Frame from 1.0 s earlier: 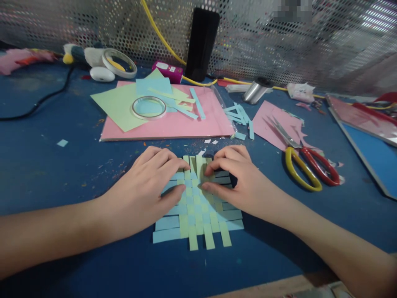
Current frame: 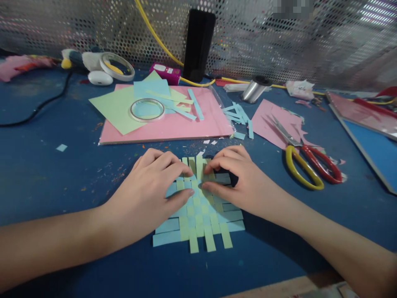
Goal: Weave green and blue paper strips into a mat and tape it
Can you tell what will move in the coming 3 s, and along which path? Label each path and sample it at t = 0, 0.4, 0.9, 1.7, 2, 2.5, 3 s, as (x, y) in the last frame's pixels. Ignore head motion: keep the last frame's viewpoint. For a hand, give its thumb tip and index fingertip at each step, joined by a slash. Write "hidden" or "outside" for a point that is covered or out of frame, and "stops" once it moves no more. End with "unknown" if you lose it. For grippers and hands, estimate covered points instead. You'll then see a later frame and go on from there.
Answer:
left hand: (191, 187)/(189, 177) (189, 188)/(189, 178) (176, 192)/(189, 190) (179, 190)/(199, 179) (192, 195)/(201, 181) (191, 198)/(205, 187) (194, 198)/(202, 179)
right hand: (201, 185)/(207, 178) (202, 184)/(207, 178) (204, 186)/(206, 177) (225, 189)/(221, 192) (229, 193)/(217, 195) (229, 192)/(216, 193) (226, 190)/(211, 188)

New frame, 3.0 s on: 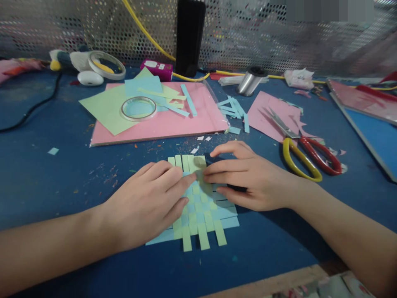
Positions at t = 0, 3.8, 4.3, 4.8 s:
red and yellow handled scissors: (297, 142) (277, 170) (266, 169) (262, 167)
left hand: (187, 196)/(196, 176) (204, 254)/(218, 188) (203, 257)/(219, 189) (205, 253)/(217, 188)
right hand: (220, 187)/(205, 185) (271, 187)/(276, 171) (259, 187)/(268, 169) (255, 187)/(273, 168)

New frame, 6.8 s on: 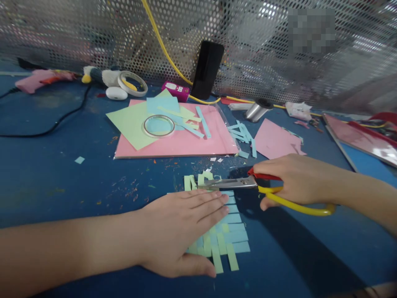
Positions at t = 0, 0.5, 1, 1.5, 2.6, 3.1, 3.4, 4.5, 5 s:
red and yellow handled scissors: (261, 186) (261, 188) (262, 185) (268, 184) (250, 189) (248, 186) (249, 176) (306, 170) (301, 173)
left hand: (221, 278)/(228, 211) (222, 277)/(228, 211) (222, 279)/(229, 211) (221, 279)/(229, 210) (221, 278)/(228, 212) (221, 278)/(228, 211) (222, 279)/(228, 211) (192, 172)/(195, 160) (155, 137)/(152, 141)
right hand: (258, 207)/(269, 187) (257, 209)/(271, 190) (262, 207)/(273, 189) (266, 209)/(277, 187) (243, 213)/(261, 192) (241, 206)/(258, 187) (244, 193)/(256, 177) (311, 180)/(324, 189) (280, 176)/(278, 179)

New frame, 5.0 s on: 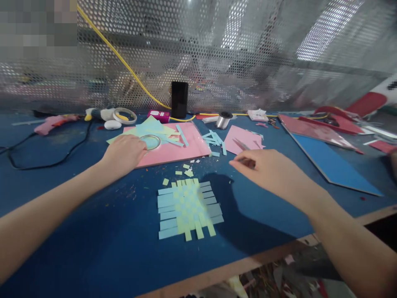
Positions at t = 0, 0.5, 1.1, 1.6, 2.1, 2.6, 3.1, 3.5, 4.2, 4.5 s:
thin tape roll: (150, 142) (178, 151) (176, 160) (178, 163) (146, 141) stops
small piece of tape: hidden hidden hidden hidden (194, 166) (193, 178) (192, 179) stops
left hand: (145, 151)/(144, 155) (179, 162)/(179, 163) (178, 174)/(179, 185) (173, 169)/(173, 185) (184, 187)/(181, 180) (199, 227)/(197, 197) (200, 227)/(197, 199) (200, 227)/(196, 200) (200, 228)/(196, 202) (201, 229)/(196, 204)
right hand: (233, 162)/(236, 165) (193, 162)/(184, 147) (186, 169)/(184, 170) (187, 177)/(180, 184) (196, 163)/(197, 167) (194, 174)/(196, 180) (191, 175)/(195, 182) (190, 175)/(195, 182) (191, 176)/(194, 182) (192, 179)/(192, 181)

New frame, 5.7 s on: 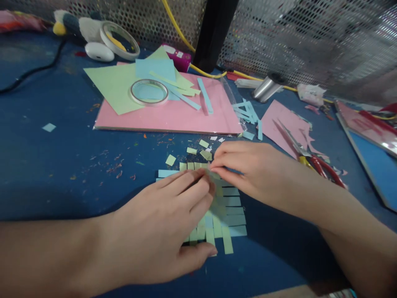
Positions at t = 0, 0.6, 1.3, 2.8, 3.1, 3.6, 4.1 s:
small piece of tape: (209, 167) (208, 167) (209, 167) (212, 163) (213, 159) (211, 166) (210, 168)
right hand: (216, 168)/(214, 176) (218, 169)/(217, 181) (214, 167)/(212, 174) (222, 155)/(223, 161) (219, 157)/(217, 158) (217, 162)/(217, 156) (215, 171)/(218, 169)

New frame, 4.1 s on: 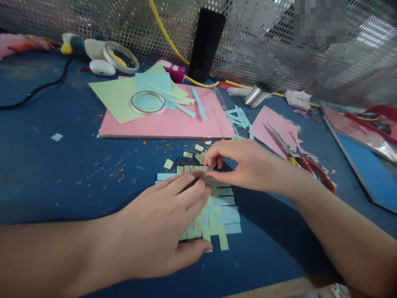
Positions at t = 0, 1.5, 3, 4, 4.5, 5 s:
right hand: (210, 173)/(212, 170) (211, 168)/(212, 175) (214, 155)/(215, 154) (219, 160)/(219, 156) (233, 134)/(227, 137) unknown

